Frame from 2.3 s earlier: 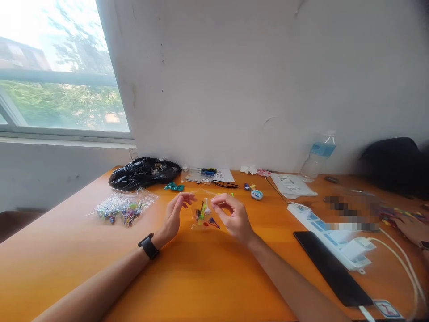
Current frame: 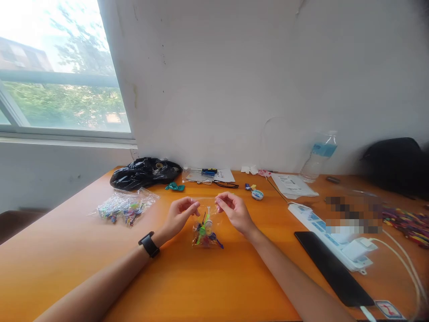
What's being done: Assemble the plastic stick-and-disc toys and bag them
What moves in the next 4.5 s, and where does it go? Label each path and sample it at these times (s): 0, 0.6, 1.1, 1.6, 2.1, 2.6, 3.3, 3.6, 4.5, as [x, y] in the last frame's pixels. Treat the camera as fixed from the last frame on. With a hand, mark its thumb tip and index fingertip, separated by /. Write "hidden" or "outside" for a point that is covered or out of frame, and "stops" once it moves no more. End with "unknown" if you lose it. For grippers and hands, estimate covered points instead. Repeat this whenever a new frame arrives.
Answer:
small clear bag of colorful toys: [206, 226] [206, 231] [207, 231] [209, 230] [206, 228] [202, 237] [209, 234] stops
right hand: [217, 199]/[216, 201] [216, 202]/[215, 201] [216, 203]/[215, 202] [220, 200]/[219, 201] [220, 202]/[220, 202] [213, 209]/[212, 210] [219, 206]/[216, 208] [220, 206]/[215, 209] [215, 209]/[215, 205]

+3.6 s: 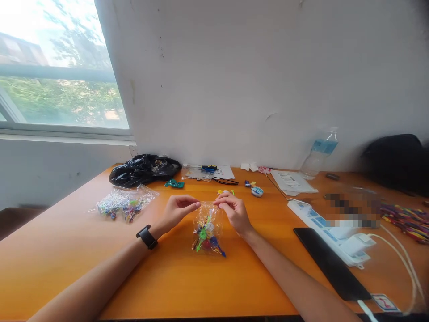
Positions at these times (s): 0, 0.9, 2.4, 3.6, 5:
small clear bag of colorful toys: [208, 230] [210, 229] [205, 230] [181, 227] [139, 207]
left hand: [202, 205]/[202, 206] [202, 204]/[201, 198] [206, 208]/[205, 212] [185, 207]/[187, 210] [210, 223]/[214, 206]
right hand: [219, 202]/[214, 206] [215, 206]/[215, 202] [211, 207]/[211, 212] [206, 217]/[204, 213] [220, 216]/[216, 209]

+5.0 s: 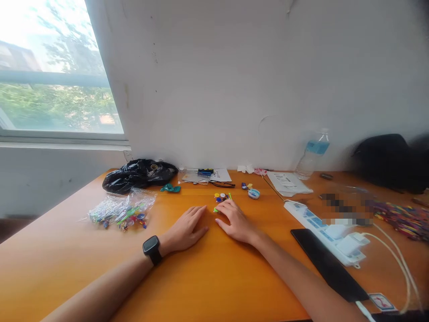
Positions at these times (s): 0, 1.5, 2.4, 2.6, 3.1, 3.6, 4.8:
green plastic disc: [216, 210] [206, 224] stops
green plastic stick: [230, 197] [230, 197] [233, 200] [235, 201] [220, 206] [206, 215] [206, 221]
left hand: [207, 227]/[211, 210] [207, 226]/[209, 225] [208, 226]/[209, 225] [208, 225]/[210, 223] [207, 224]/[208, 208] [201, 215]/[204, 217] [208, 223]/[209, 223]
right hand: [217, 220]/[213, 213] [237, 202]/[237, 205] [238, 202]/[234, 203] [239, 200]/[236, 202] [226, 204]/[224, 206] [213, 216]/[213, 218] [215, 222]/[216, 226]

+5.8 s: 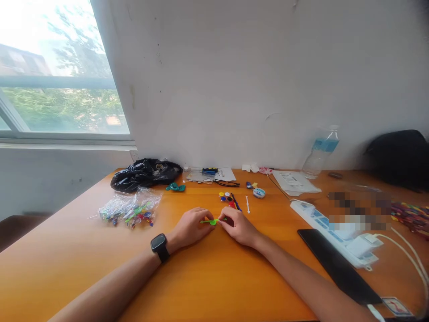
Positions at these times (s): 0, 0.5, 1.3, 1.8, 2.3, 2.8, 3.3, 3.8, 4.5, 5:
green plastic stick: [213, 221] [215, 221] [215, 222] [215, 222] [215, 222] [215, 222] [215, 222] [215, 222] [199, 201] [195, 204]
red plastic stick: [235, 208] [235, 208] [235, 208] [235, 208] [236, 207] [237, 205] [242, 199] [236, 207] [220, 217] [218, 214]
red plastic disc: [232, 204] [232, 204] [232, 204] [232, 204] [232, 204] [232, 204] [232, 204] [227, 210] [211, 221] [210, 220]
left hand: [213, 225]/[213, 222] [215, 224]/[212, 226] [212, 218]/[210, 209] [212, 220]/[213, 207] [218, 235]/[223, 214] [218, 235]/[221, 212] [218, 235]/[221, 211] [219, 238]/[225, 220] [204, 212]/[206, 207] [209, 223]/[212, 214]
right hand: [221, 221]/[223, 224] [220, 222]/[223, 226] [222, 213]/[222, 213] [244, 193]/[244, 198] [233, 211]/[242, 215] [242, 210]/[245, 214] [252, 198]/[252, 201] [246, 202]/[246, 206] [229, 212]/[230, 217] [229, 210]/[228, 215]

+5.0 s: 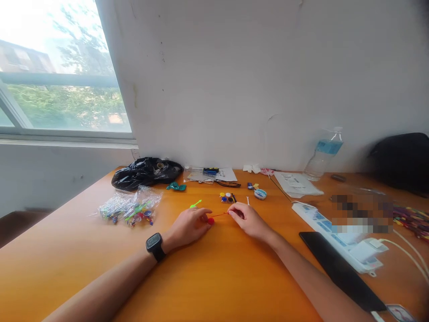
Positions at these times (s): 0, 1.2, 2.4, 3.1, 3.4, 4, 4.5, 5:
red plastic stick: [219, 215] [215, 220] [213, 220] [213, 220] [213, 220] [213, 220] [213, 220] [214, 225]
left hand: [209, 223]/[212, 215] [211, 222]/[213, 225] [201, 205]/[203, 199] [210, 217]/[214, 206] [211, 219]/[216, 208] [213, 221]/[218, 211] [213, 223]/[219, 211] [214, 231]/[221, 224]
right hand: [229, 211]/[228, 216] [217, 219]/[217, 222] [235, 196]/[231, 208] [240, 208]/[241, 208] [238, 208]/[235, 207] [241, 209]/[239, 211] stops

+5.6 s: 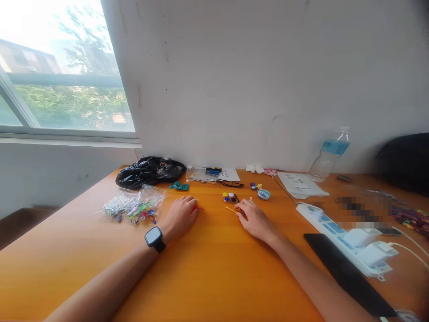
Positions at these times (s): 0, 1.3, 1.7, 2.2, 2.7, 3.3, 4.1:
red plastic stick: [200, 208] [167, 215] stops
yellow plastic stick: [231, 209] [234, 195] [232, 198] [228, 198] [223, 204] [222, 205] [222, 214]
yellow plastic disc: [225, 194] [225, 194] [225, 194] [223, 196] [216, 204] [215, 205] [214, 217]
left hand: [196, 208]/[195, 214] [204, 213]/[202, 208] [204, 214]/[203, 208] [204, 214]/[203, 207] [204, 213]/[203, 208] [209, 219]/[214, 211] [213, 220]/[215, 220]
right hand: [240, 212]/[236, 213] [241, 202]/[234, 201] [238, 203]/[230, 202] [236, 204]/[228, 202] [234, 210]/[225, 211] [233, 212]/[224, 211] [236, 215]/[231, 221]

